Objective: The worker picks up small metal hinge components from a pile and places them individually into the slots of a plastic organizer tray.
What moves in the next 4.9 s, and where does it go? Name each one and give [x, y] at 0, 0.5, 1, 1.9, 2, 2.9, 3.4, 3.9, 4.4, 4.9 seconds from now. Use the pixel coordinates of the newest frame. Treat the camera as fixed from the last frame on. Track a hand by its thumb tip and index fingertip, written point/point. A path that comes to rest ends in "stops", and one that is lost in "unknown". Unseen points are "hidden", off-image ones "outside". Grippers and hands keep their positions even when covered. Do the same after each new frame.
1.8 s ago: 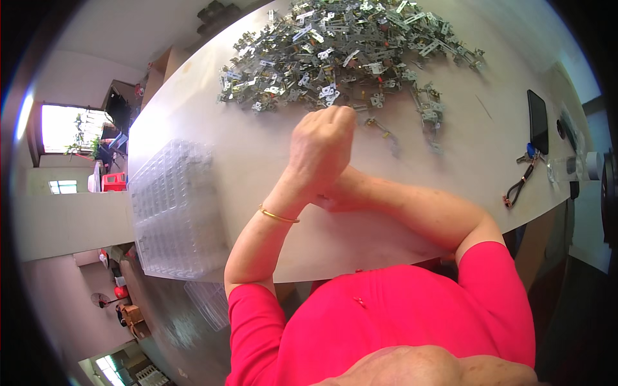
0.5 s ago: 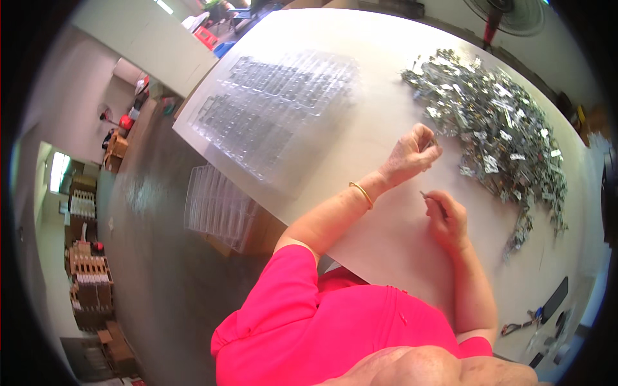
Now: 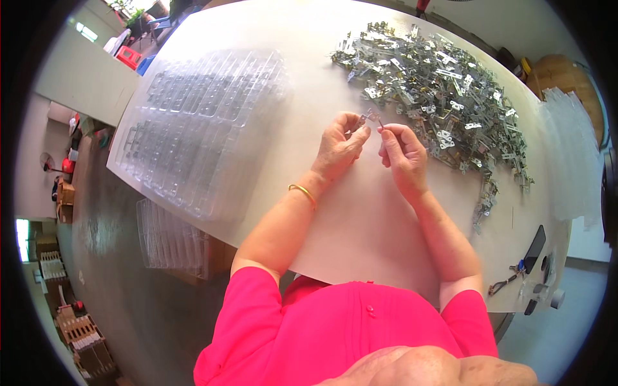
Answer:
small metal hinge component: [365, 119] [365, 124] [364, 129] [358, 120] [359, 120] [365, 129] [368, 130] [380, 142] [374, 134] [366, 133]
thin metal pin tool: [380, 123] [379, 128] [379, 129] [380, 128] [379, 128] [375, 129] [385, 135] [387, 141] [389, 148] [384, 143]
left hand: [368, 128]/[363, 125] [367, 134]/[362, 127] [361, 137]/[361, 125] [356, 130]/[352, 123] [356, 130]/[353, 123] [362, 139]/[360, 128] [369, 137]/[369, 126] [379, 157]/[384, 148] [370, 145]/[366, 137] [351, 125]/[363, 119]
right hand: [382, 137]/[378, 136] [384, 137]/[380, 136] [382, 137]/[382, 131] [382, 137]/[380, 138] [381, 137]/[379, 138] [386, 135]/[379, 131] [392, 128]/[384, 129] [399, 127]/[388, 127] [392, 136]/[389, 135] [397, 129]/[390, 132]

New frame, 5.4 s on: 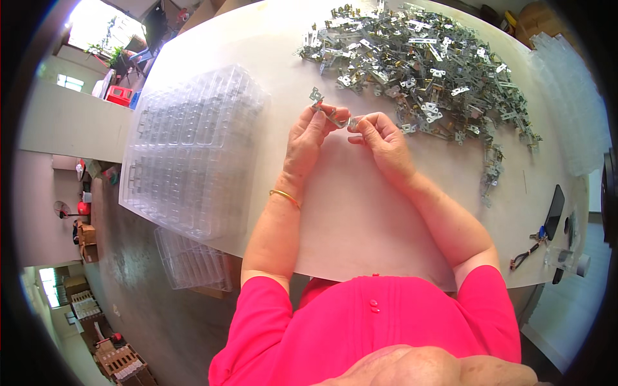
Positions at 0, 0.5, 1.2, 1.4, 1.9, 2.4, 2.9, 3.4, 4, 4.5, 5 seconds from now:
small metal hinge component: [330, 113] [330, 112] [338, 117] [341, 120] [357, 133] [334, 113] [340, 116] [354, 128] [356, 124] [355, 121] [343, 112]
thin metal pin tool: [358, 126] [352, 122] [350, 120] [351, 119] [362, 114] [353, 117] [353, 118] [357, 117] [367, 108] [367, 108] [350, 118]
left hand: [323, 113]/[335, 109] [327, 116]/[336, 120] [329, 119]/[332, 117] [333, 121]/[335, 117] [347, 131]/[349, 127] [325, 118]/[333, 121] [331, 116]/[334, 115] [345, 129]/[347, 127] [344, 125]/[344, 119] [342, 131]/[342, 120] [340, 125]/[336, 115]
right hand: [363, 120]/[356, 122] [357, 126]/[354, 127] [357, 127]/[353, 125] [358, 127]/[356, 120] [363, 122]/[364, 121] [357, 124]/[354, 124] [359, 126]/[356, 122] [363, 123]/[356, 124] [369, 115]/[364, 112] [369, 114]/[364, 113] [357, 127]/[354, 127]

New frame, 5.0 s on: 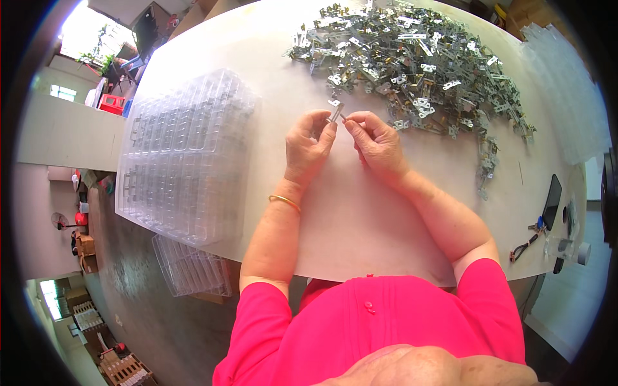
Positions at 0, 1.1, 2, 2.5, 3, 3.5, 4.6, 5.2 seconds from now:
small metal hinge component: [335, 111] [338, 116] [305, 110] [129, 124] [140, 120] [146, 122] hidden hidden
left hand: [332, 124]/[328, 114] [337, 123]/[331, 117] [300, 125]/[295, 119] [128, 126]/[126, 129] [138, 123]/[136, 126] [145, 125]/[144, 126] [457, 146]/[453, 138] [464, 185]/[464, 172]
right hand: [349, 125]/[346, 126] [357, 127]/[358, 126] [357, 116]/[355, 118] [358, 123]/[355, 124] [359, 126]/[356, 127] [360, 130]/[359, 130] [336, 195]/[327, 192] [347, 200]/[340, 197]

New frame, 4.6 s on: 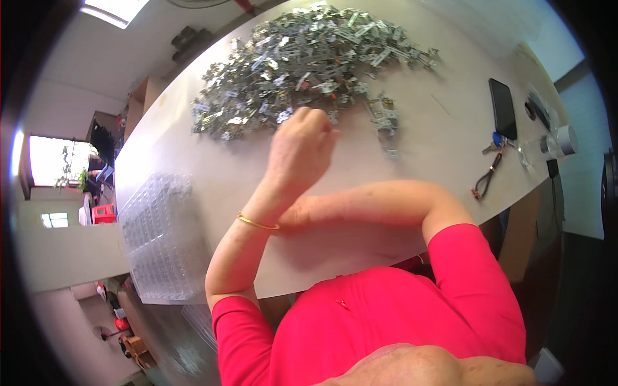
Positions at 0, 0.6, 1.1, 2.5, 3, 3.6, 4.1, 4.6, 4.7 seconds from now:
small metal hinge component: [388, 141] [388, 134] [324, 163] [250, 167] [253, 171] [265, 180] [248, 175] [258, 175] [260, 176]
thin metal pin tool: hidden hidden [265, 244] [262, 167] [265, 165] [270, 176] [267, 170] stops
left hand: [333, 132]/[324, 129] [380, 155]/[372, 144] [300, 171]/[299, 169] [248, 174]/[254, 172] [253, 178]/[255, 176] [263, 185]/[262, 186] [246, 181]/[251, 180] [254, 183]/[256, 181] [256, 184]/[257, 182]
right hand: [270, 224]/[262, 225] [277, 224]/[271, 225] [273, 236]/[270, 236] [270, 175]/[270, 176] [273, 172]/[274, 170] [275, 176]/[271, 171] [273, 175]/[273, 174] [275, 174]/[273, 169] [275, 172]/[272, 167]

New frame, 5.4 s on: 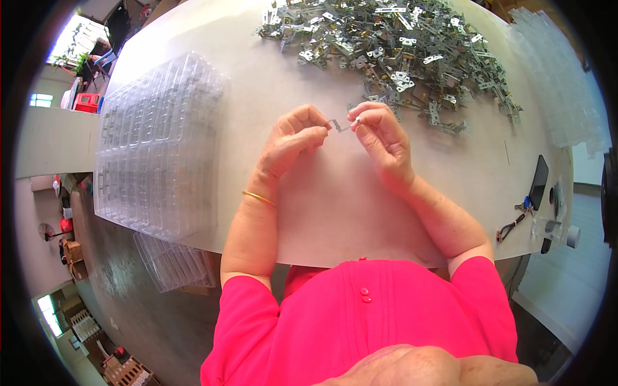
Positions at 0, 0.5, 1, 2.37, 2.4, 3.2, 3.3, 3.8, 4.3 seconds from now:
small metal hinge component: [338, 126] [322, 127] [332, 102] [331, 115] [332, 114] [338, 121] [330, 114] [327, 113] [340, 129]
thin metal pin tool: [356, 120] hidden hidden [342, 114] [343, 114] [359, 106] [351, 109] [342, 113] [342, 120]
left hand: [324, 130]/[326, 128] [304, 109]/[331, 120] [317, 102]/[326, 81] [318, 115]/[326, 125] [319, 115]/[327, 124] [326, 123]/[331, 134] [314, 115]/[322, 126] [310, 113]/[318, 122] [326, 132]/[324, 141]
right hand: [361, 124]/[361, 123] [350, 132]/[352, 126] [366, 114]/[360, 109] [352, 123]/[351, 113] [352, 123]/[351, 113] [359, 117]/[360, 115] [356, 119]/[355, 119] [347, 123]/[345, 120] [355, 119]/[343, 117]

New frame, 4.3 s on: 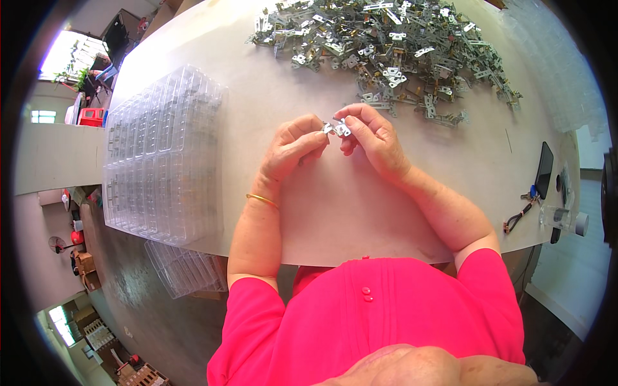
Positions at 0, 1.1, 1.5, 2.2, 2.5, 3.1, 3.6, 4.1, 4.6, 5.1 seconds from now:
small metal hinge component: [335, 128] [335, 123] [343, 118] [336, 108] [331, 107] [322, 103] [321, 106] [255, 97] [110, 180] [118, 182]
thin metal pin tool: [337, 120] [347, 105] [351, 100] [339, 119] [336, 118] [331, 120] [342, 118] [348, 105] [343, 107] [343, 109]
left hand: [322, 133]/[320, 141] [336, 138]/[329, 141] [334, 138]/[341, 128] [333, 130]/[329, 112] [325, 124]/[324, 110] [314, 119]/[313, 112] [318, 115]/[313, 110] [251, 114]/[244, 107] [110, 187]/[109, 187] [119, 186]/[119, 187]
right hand: [350, 118]/[338, 117] [346, 122]/[344, 115] [355, 110]/[351, 106] [345, 125]/[347, 122] [343, 128]/[345, 125] [340, 129]/[342, 127] [347, 128]/[346, 126] [353, 113]/[350, 116] [349, 114]/[347, 117] [349, 116]/[346, 118]

